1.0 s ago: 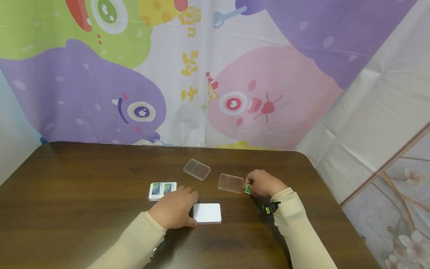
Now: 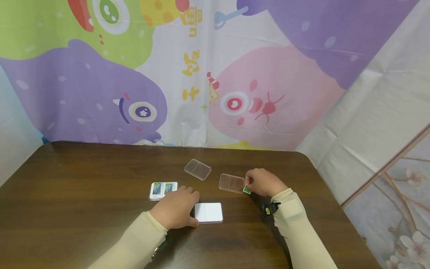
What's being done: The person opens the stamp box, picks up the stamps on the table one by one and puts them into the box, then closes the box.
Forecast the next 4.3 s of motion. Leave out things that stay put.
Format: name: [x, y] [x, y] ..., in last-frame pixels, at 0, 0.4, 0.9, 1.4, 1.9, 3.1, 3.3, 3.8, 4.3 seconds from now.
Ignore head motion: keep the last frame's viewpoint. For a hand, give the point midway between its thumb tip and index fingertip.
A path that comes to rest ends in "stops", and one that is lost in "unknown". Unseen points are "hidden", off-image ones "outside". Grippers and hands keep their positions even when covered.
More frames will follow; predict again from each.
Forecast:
green stamp: [247, 190] [246, 187] [241, 184] [238, 186] [218, 192] [201, 211] stops
right hand: [244, 184] [242, 181] [237, 180] [233, 180] [216, 187] [200, 206] stops

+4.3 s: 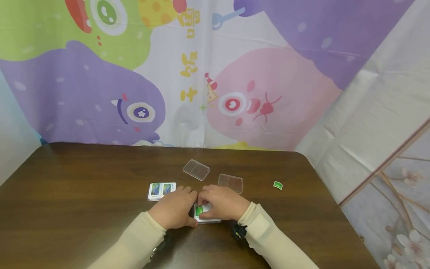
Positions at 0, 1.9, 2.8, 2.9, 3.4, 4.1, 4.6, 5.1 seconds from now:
green stamp: [278, 185] [266, 187] [253, 195] [253, 195] [250, 196] [248, 193] [243, 185] [228, 197]
right hand: [199, 209] [265, 186] [249, 191] [249, 192] [248, 194] [246, 192] [238, 184] [225, 191]

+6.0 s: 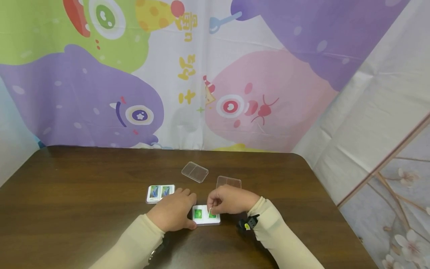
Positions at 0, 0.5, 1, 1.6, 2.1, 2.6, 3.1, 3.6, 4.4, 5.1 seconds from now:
green stamp: [198, 214] [198, 214] [198, 214] [198, 214] [198, 214] [198, 214] [198, 214] [199, 212] [203, 207] [203, 207]
green stamp: [212, 214] [212, 215] [212, 214] [211, 213] [211, 213] [212, 214] [212, 213] [213, 212] [216, 206] [216, 207]
right hand: [210, 208] [209, 209] [209, 208] [210, 207] [211, 208] [229, 183] stops

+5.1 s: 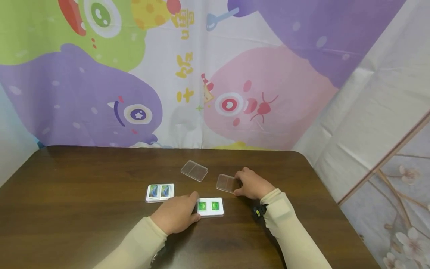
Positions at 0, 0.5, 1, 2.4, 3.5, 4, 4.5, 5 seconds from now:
clear plastic lid: [228, 184] [228, 183] [221, 187] [210, 205] stops
right hand: [231, 183] [232, 185] [227, 187] [215, 202] [214, 203] stops

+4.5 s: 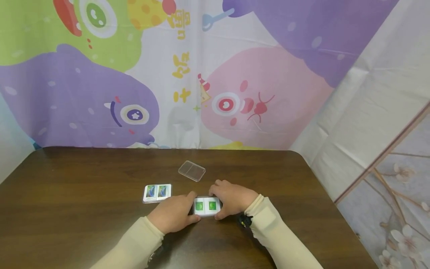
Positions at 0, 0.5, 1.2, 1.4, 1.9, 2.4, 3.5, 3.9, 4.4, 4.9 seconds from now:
white stamp box base: [207, 207] [207, 207] [209, 206] [213, 204] [223, 196] [240, 188] [248, 185] stops
clear plastic lid: [207, 205] [207, 206] [209, 205] [213, 203] [223, 196] [240, 187] [248, 184] stops
green stamp: [199, 205] [199, 206] [203, 205] [206, 202] [217, 195] [234, 186] [242, 183] stops
green stamp: [212, 205] [213, 206] [215, 204] [219, 202] [230, 196] [245, 188] [251, 186] hidden hidden hidden
left hand: [197, 205] [197, 205] [197, 203] [197, 204] [199, 204] [210, 200] [210, 192] [181, 185] [157, 190] [155, 193]
right hand: [211, 204] [209, 204] [212, 203] [216, 201] [226, 195] [240, 187] [247, 184] stops

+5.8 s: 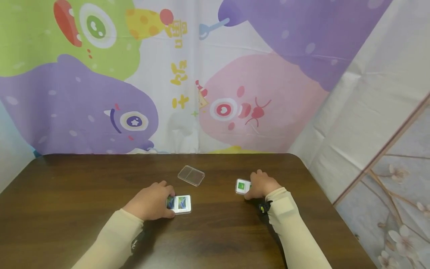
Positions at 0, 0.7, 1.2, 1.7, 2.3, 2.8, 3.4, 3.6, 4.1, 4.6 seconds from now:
white box with blue stamps: [177, 204] [193, 212] stops
clear plastic lid: [191, 176] [191, 176] [191, 176] [191, 176] [191, 175] [193, 177] [204, 174] [206, 178] [206, 180] [205, 182]
left hand: [174, 204] [183, 210] stops
right hand: [246, 188] [243, 182] [205, 177] [197, 178] [197, 179] [198, 179] [210, 175] [213, 179] [214, 181] [213, 182]

